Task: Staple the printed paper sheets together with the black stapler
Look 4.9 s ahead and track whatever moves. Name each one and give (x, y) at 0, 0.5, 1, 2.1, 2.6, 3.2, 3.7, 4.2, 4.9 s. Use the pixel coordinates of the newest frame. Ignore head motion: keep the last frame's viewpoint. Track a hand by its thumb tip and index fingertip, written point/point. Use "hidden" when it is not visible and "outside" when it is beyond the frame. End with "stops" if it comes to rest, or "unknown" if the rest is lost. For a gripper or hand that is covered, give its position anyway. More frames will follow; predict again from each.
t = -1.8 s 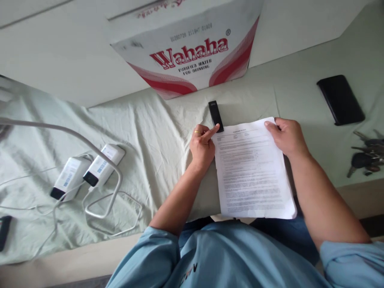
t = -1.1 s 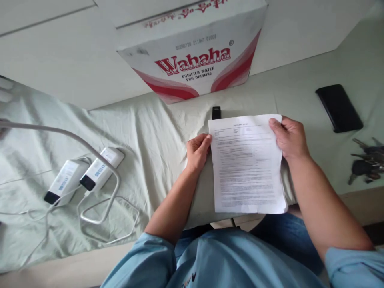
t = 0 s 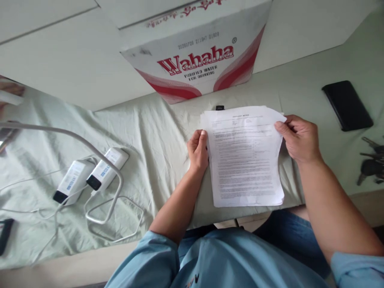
stack of printed paper sheets: (244, 157) (244, 156) (243, 156) (242, 156) (244, 156) (245, 157) (243, 158) (242, 158) (247, 168)

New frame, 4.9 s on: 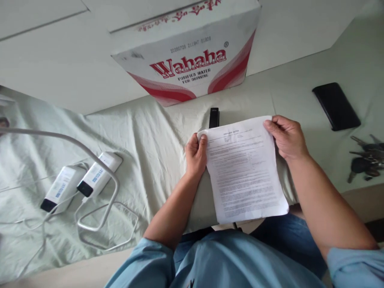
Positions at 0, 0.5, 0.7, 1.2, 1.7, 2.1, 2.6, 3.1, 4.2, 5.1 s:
stack of printed paper sheets: (243, 169) (251, 179) (250, 185) (245, 182) (255, 176) (255, 175) (256, 181) (249, 170) (244, 164) (242, 164)
left hand: (206, 134)/(201, 148) (212, 140)/(206, 152) (211, 143)/(205, 152) (206, 140)/(207, 144) (211, 139)/(214, 143) (204, 144)/(218, 129) (206, 138)/(207, 126) (212, 140)/(205, 146) (203, 135)/(203, 148) (203, 136)/(200, 151)
right hand: (261, 123)/(266, 131) (260, 134)/(271, 141) (257, 139)/(270, 146) (261, 138)/(269, 145) (267, 130)/(270, 136) (266, 128)/(268, 133) (262, 132)/(268, 139) (265, 123)/(269, 124) (265, 124)/(267, 124) (262, 124)/(266, 124)

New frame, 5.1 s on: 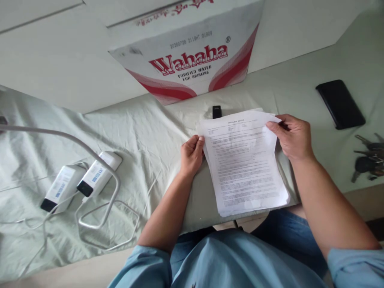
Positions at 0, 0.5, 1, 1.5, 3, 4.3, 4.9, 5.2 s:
stack of printed paper sheets: (244, 163) (245, 163) (245, 164) (243, 163) (244, 169) (252, 175) (251, 183) (252, 168)
black stapler: (217, 113) (217, 113) (217, 113) (217, 113) (217, 113) (217, 121) (218, 114) (218, 114)
left hand: (204, 135)/(201, 150) (205, 135)/(199, 150) (206, 135)/(198, 151) (203, 135)/(200, 151) (209, 136)/(198, 150) (202, 141)/(214, 126) (199, 134)/(206, 136) (211, 144)/(208, 151)
right hand: (264, 123)/(268, 123) (269, 121)/(273, 120) (264, 123)/(269, 123) (262, 123)/(268, 124) (260, 123)/(265, 127) (262, 127)/(270, 133) (263, 137)/(268, 138) (266, 122)/(273, 125)

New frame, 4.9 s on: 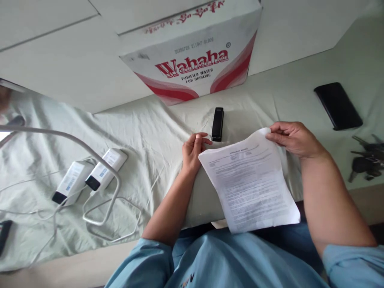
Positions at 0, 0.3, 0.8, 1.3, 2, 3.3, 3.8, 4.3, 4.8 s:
stack of printed paper sheets: (250, 181) (250, 166) (246, 161) (245, 162) (245, 163) (243, 163) stops
left hand: (200, 133)/(207, 135) (212, 142)/(208, 149) (207, 136)/(202, 142) (203, 135)/(204, 140) (205, 135)/(204, 144) (203, 135)/(205, 144) (204, 135)/(206, 144) (205, 134)/(203, 147) (205, 137)/(201, 151)
right hand: (261, 136)/(266, 138) (264, 122)/(272, 125) (264, 126)/(274, 126) (263, 126)/(267, 127) (262, 125)/(267, 125) (261, 122)/(267, 123) (261, 122)/(267, 123) (260, 124)/(262, 126) (259, 123)/(260, 121)

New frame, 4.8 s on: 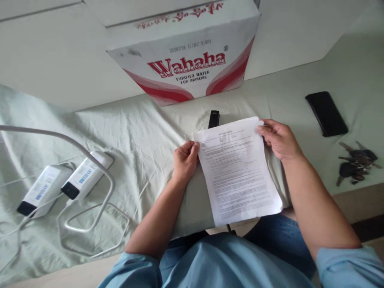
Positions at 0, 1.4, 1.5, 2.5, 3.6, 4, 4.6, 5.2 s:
stack of printed paper sheets: (236, 170) (247, 182) (247, 181) (251, 176) (245, 167) (249, 166) (251, 161) (249, 166)
left hand: (199, 142)/(196, 155) (207, 142)/(207, 147) (208, 141)/(208, 147) (202, 139)/(216, 131) (210, 137)/(199, 144) (210, 137)/(207, 143) (209, 136)/(207, 145) (208, 137)/(206, 146)
right hand: (254, 129)/(255, 126) (251, 139)/(259, 141) (252, 139)/(260, 141) (258, 133)/(264, 135) (263, 132)/(269, 124) (274, 134)/(277, 132) (276, 124)/(280, 126) (271, 127)/(275, 133)

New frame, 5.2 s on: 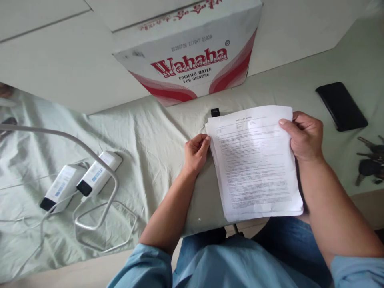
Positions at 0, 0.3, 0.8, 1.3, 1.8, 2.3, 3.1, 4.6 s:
stack of printed paper sheets: (255, 163) (255, 162) (255, 161) (255, 161) (257, 159) (254, 161) (247, 163) (249, 160)
right hand: (278, 122)/(283, 128) (278, 122)/(284, 129) (279, 121)/(284, 127) (278, 121)/(283, 127) (279, 122)/(283, 125) (277, 121)/(282, 126) (280, 116)/(283, 117) (277, 119)/(280, 121)

